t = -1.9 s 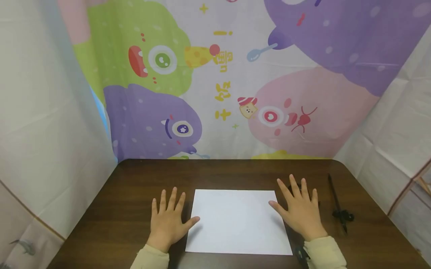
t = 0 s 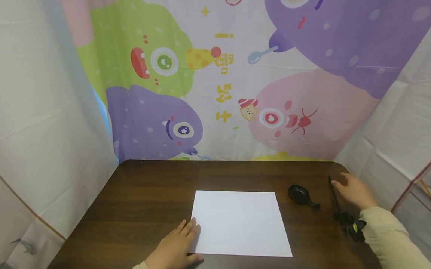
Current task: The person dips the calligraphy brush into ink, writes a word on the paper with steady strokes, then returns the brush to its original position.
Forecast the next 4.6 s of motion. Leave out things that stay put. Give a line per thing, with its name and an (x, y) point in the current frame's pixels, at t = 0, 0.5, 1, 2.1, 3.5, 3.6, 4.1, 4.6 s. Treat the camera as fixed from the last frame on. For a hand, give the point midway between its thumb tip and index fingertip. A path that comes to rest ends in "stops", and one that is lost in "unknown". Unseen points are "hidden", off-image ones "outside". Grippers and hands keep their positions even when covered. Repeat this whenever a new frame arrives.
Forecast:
dark calligraphy brush: (337, 204) (337, 204) (337, 203) hidden (337, 174) (337, 173) (335, 166) (332, 163)
right hand: (329, 174) (326, 181) (326, 185) unknown

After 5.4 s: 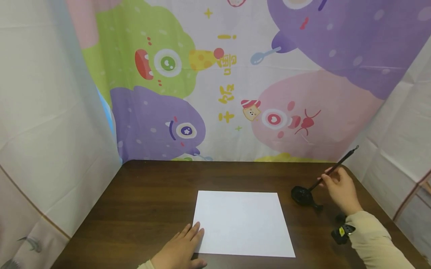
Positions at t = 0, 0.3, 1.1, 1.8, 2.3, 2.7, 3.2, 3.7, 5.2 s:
dark calligraphy brush: (330, 171) (331, 171) (335, 167) (334, 162) (320, 160) (303, 159) (277, 162) (257, 166) (223, 169)
right hand: (316, 172) (316, 171) (323, 166) (318, 162) (306, 160) (289, 160) (266, 163) (248, 167) (218, 170)

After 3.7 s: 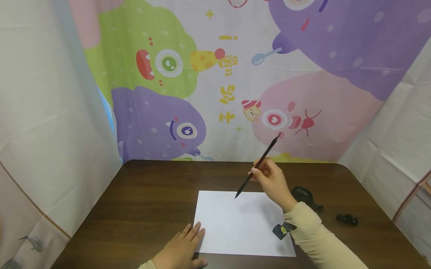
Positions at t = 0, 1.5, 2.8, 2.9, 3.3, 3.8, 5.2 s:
dark calligraphy brush: (257, 166) (224, 169) (216, 177) (216, 177) (216, 180) (213, 182) (210, 188)
right hand: (249, 167) (218, 170) (212, 178) (211, 178) (210, 179) (209, 181) (205, 188)

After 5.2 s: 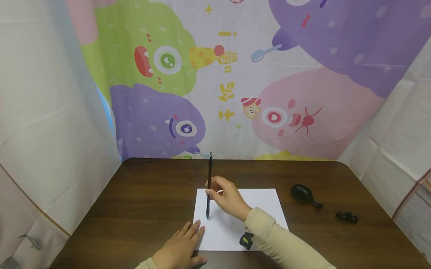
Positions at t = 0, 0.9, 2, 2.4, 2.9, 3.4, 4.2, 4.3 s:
dark calligraphy brush: (209, 186) (215, 180) (219, 174) (219, 177) (218, 178) (219, 181) (222, 184) (222, 184)
right hand: (204, 186) (209, 179) (213, 175) (213, 177) (213, 178) (213, 181) (216, 184) (216, 184)

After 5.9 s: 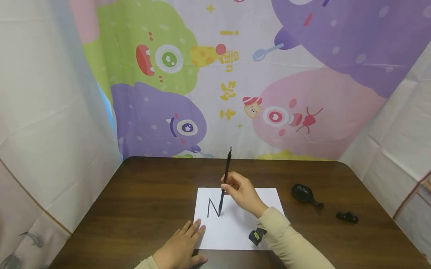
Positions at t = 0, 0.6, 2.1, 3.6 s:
dark calligraphy brush: (225, 182) (225, 180) (225, 174) (229, 172)
right hand: (219, 181) (219, 179) (220, 174) (224, 173)

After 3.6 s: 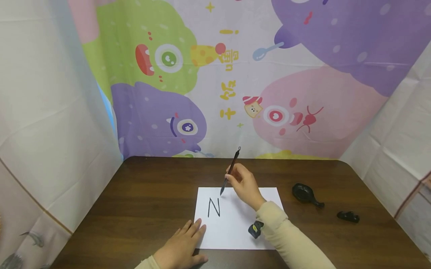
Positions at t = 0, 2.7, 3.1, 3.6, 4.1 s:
dark calligraphy brush: (230, 172) (233, 185) (234, 185) (235, 183) (235, 182)
right hand: (224, 172) (227, 185) (227, 186) (229, 183) (229, 182)

